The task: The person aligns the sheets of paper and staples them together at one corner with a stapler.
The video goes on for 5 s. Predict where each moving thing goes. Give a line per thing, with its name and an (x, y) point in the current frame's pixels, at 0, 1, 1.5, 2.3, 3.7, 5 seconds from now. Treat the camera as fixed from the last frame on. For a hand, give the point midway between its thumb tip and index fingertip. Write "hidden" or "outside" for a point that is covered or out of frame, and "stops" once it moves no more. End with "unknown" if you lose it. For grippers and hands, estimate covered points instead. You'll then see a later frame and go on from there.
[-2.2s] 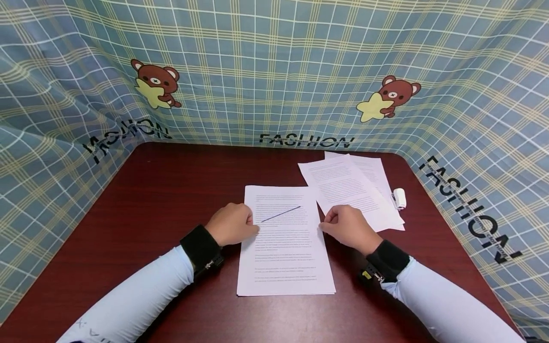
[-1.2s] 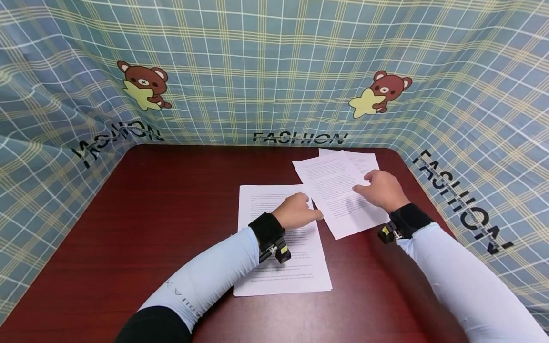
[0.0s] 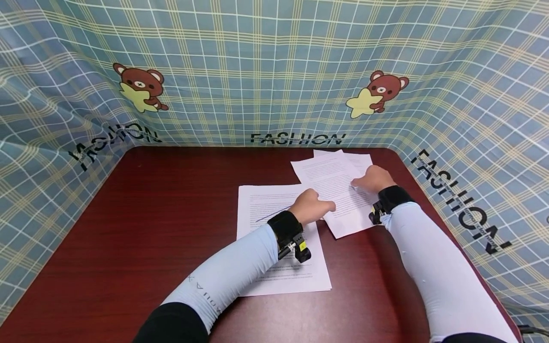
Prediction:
plain printed sheet: (337, 191) (343, 185) (341, 188) (316, 186) (266, 224) (268, 231)
left hand: (327, 202) (325, 195) (321, 189) (291, 177) (244, 209) (235, 214)
right hand: (362, 180) (364, 170) (363, 167) (343, 172) (303, 222) (306, 229)

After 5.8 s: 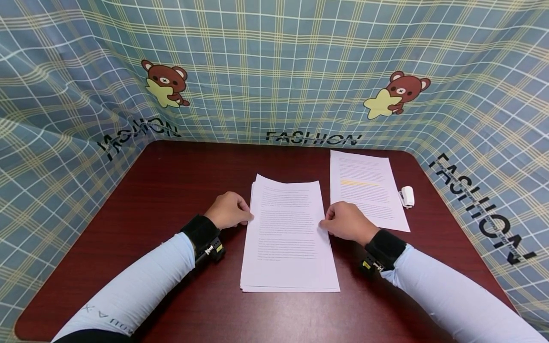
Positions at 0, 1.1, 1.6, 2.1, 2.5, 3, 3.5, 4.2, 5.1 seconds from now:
plain printed sheet: (288, 232) (290, 235) (298, 239) stops
left hand: (250, 217) (256, 216) (295, 201) (328, 190) (343, 193) (347, 192) (347, 191) (346, 188) (342, 190)
right hand: (325, 226) (327, 225) (350, 201) (384, 184) (389, 180) (393, 185) (390, 186) (388, 187) (381, 190)

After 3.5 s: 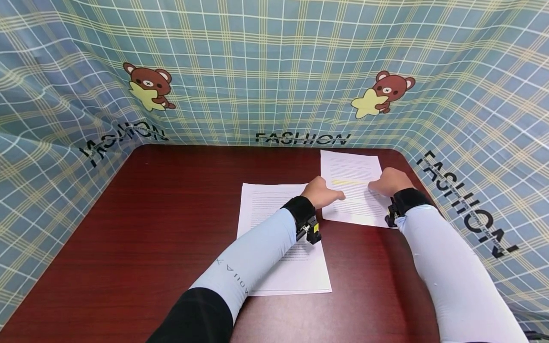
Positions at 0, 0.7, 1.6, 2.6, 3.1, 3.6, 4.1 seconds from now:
printed sheet with yellow highlight: (355, 187) (354, 189) (351, 190) (350, 193) (339, 192) (305, 199) (282, 211)
left hand: (336, 191) (335, 188) (332, 190) (320, 191) (307, 190) (274, 199) (247, 213)
right hand: (379, 185) (376, 186) (370, 189) (378, 183) (366, 180) (340, 185) (318, 197)

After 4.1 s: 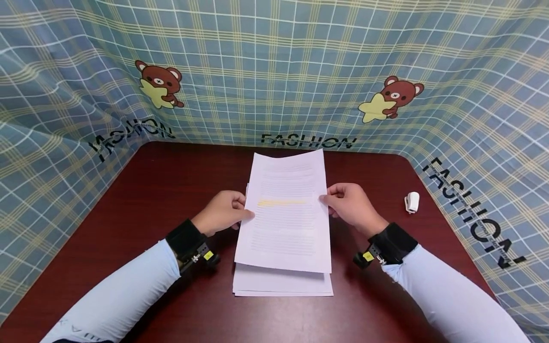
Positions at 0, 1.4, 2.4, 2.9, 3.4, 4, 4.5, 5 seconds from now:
stack of printed papers: (283, 276) (283, 276) (283, 276) (279, 239) (278, 238) (276, 233) (278, 211) (286, 185)
printed sheet with yellow highlight: (287, 212) (280, 237) (280, 239) hidden hidden hidden hidden hidden
left hand: (252, 213) (243, 243) (237, 233) (245, 223) (247, 218) (249, 210) (249, 192) (249, 175)
right hand: (323, 199) (317, 224) (320, 219) (311, 217) (311, 217) (311, 216) (310, 200) (325, 177)

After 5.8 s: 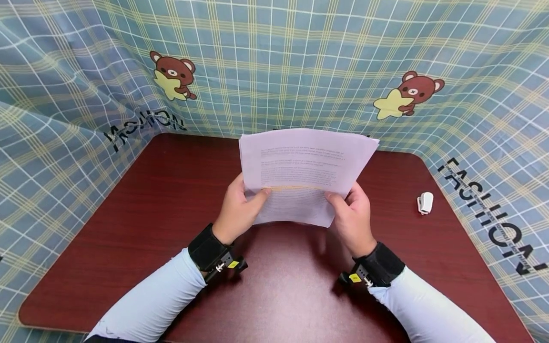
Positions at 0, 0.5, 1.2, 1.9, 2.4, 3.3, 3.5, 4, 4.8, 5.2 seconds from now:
stack of printed papers: (300, 183) (298, 185) (297, 183) (296, 189) (290, 216) (287, 233) (287, 231) (289, 232) (289, 237) (289, 237)
left hand: (270, 182) (269, 183) (275, 189) (270, 194) (262, 212) (263, 202) (283, 182) (293, 178) (291, 186) (292, 186)
right hand: (328, 185) (328, 188) (327, 188) (327, 194) (319, 217) (314, 232) (315, 232) (317, 233) (407, 192) (426, 205)

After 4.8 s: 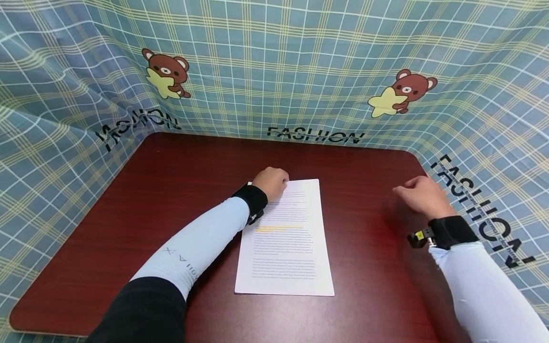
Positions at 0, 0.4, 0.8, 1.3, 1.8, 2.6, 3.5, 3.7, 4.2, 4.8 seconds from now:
small white stapler: (418, 198) (418, 197) (383, 194) (333, 196) (328, 192) (324, 195) (319, 191) (318, 191) (316, 192) hidden
right hand: (401, 189) (419, 202) (384, 197) (333, 195) (326, 192) (324, 193) (326, 172) (325, 172) stops

